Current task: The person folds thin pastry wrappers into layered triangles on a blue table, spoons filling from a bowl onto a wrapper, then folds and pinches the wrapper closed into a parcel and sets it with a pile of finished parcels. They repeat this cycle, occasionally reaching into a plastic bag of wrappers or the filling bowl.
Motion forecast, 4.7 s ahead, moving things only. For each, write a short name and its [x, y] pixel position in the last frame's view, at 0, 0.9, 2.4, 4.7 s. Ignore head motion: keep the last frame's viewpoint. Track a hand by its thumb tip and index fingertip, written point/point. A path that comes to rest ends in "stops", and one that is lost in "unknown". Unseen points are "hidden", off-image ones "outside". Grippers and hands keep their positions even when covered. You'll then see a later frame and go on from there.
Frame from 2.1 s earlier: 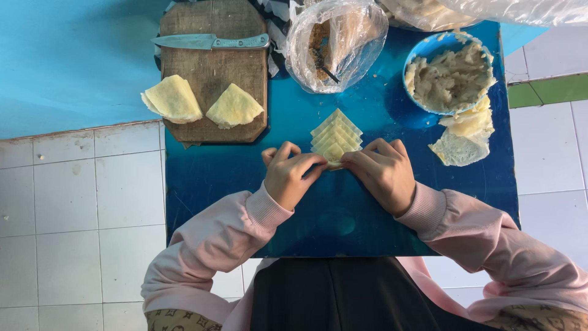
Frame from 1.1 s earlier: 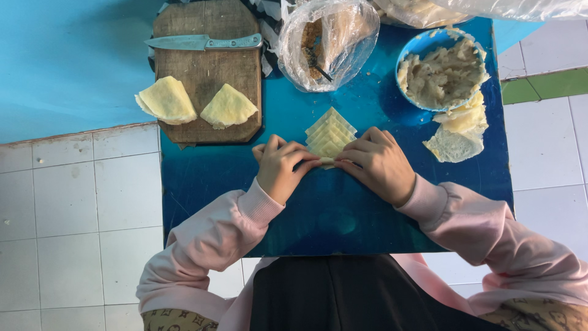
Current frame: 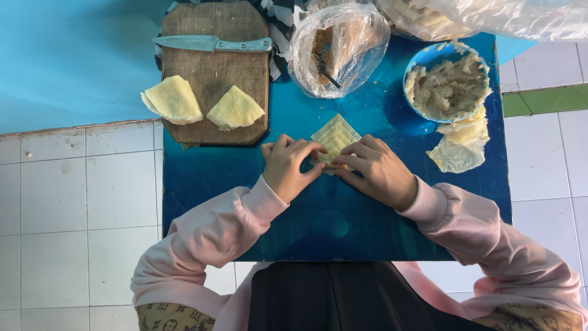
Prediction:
right hand: [340, 176]/[337, 164] [346, 165]/[336, 156] [345, 163]/[336, 150] unknown

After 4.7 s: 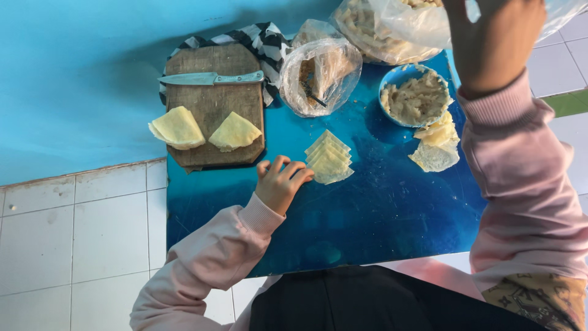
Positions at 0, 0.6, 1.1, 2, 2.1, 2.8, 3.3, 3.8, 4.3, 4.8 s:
small black spoon: [313, 96] [313, 96] [313, 96] [313, 96] [313, 96] [313, 96] [313, 96] [310, 92] [312, 84] [312, 90]

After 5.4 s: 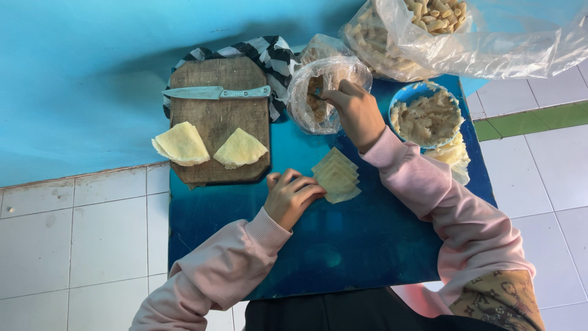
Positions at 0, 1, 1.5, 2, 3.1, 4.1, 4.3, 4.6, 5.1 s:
small black spoon: [322, 94] [340, 111] [346, 181] [346, 181] [321, 107] [315, 113] stops
right hand: [323, 97]/[319, 90] [350, 110]/[344, 106] [364, 186]/[355, 178] [369, 189]/[355, 179] [319, 110]/[328, 98] [356, 193]/[354, 184] [351, 194]/[347, 184] [346, 193]/[342, 183] [350, 199]/[337, 188]

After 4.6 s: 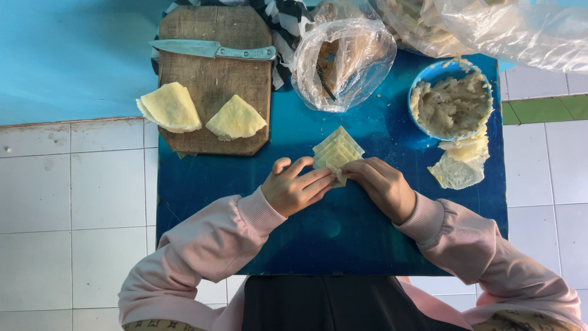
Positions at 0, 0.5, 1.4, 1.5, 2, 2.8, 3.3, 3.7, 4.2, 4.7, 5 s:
thin yellow pastry wrapper: [337, 173] [336, 173] [336, 174] [337, 174] [336, 169] [336, 169] [335, 168] [336, 166] [333, 165] [332, 161] [333, 159]
left hand: [328, 186]/[331, 176] [327, 185]/[331, 174] [327, 189]/[329, 175] [329, 193]/[328, 175] [329, 175]/[324, 174] [326, 175]/[323, 172] [326, 171]/[323, 169] [329, 167]/[318, 162] [324, 167]/[321, 164] [326, 163]/[317, 159] [326, 162]/[313, 155]
right hand: [349, 178]/[346, 167] [352, 184]/[340, 172] [359, 191]/[344, 178] [358, 189]/[345, 175] [348, 176]/[344, 168] [347, 178]/[343, 170] [345, 176]/[343, 168] [346, 166]/[343, 163] [348, 170]/[342, 164] [344, 167]/[342, 160] [343, 159]/[344, 153]

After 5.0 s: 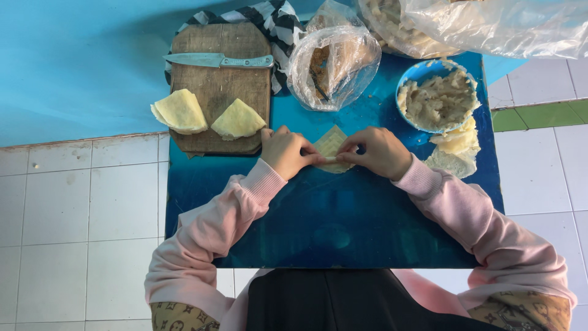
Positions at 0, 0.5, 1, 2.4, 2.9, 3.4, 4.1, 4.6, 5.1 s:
small black spoon: [319, 89] [319, 89] [319, 89] [319, 89] [319, 89] [319, 89] [319, 89] [322, 85] [324, 77]
thin yellow pastry wrapper: [332, 159] [328, 158] [329, 156] [331, 143] [329, 143] [332, 132] hidden hidden hidden
left hand: [325, 163]/[313, 156] [325, 163]/[324, 159] [323, 160]/[321, 158] [318, 152]/[325, 146] [314, 158]/[324, 146] [311, 166]/[312, 161] [319, 161]/[321, 158] [316, 167]/[330, 161] [315, 167]/[324, 164]
right hand: [341, 159]/[341, 154] [344, 165]/[332, 157] [337, 164]/[335, 156] [342, 154]/[334, 143] [342, 148]/[331, 138] [335, 133]/[339, 125] [373, 72]/[375, 67] [324, 92]/[327, 77] [333, 84]/[324, 74]

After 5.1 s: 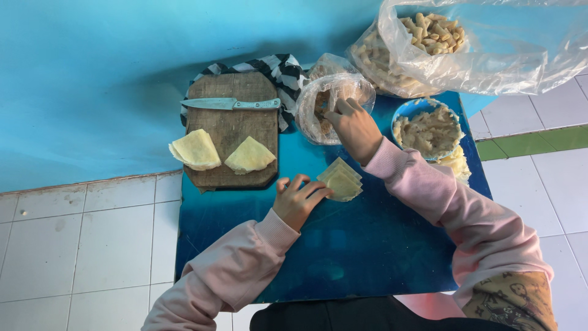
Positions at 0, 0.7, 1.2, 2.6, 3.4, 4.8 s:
small black spoon: [325, 114] [337, 109] [355, 178] [351, 188] [325, 124] [326, 130]
left hand: [319, 196]/[328, 192] [323, 192]/[325, 190] [326, 191]/[321, 188] [326, 190]/[319, 190] [328, 192]/[325, 189] [333, 200]/[338, 190]
right hand: [333, 120]/[325, 112] [343, 105]/[341, 99] [371, 179]/[366, 173] [373, 193]/[366, 186] [332, 135]/[336, 126] [361, 195]/[357, 186]

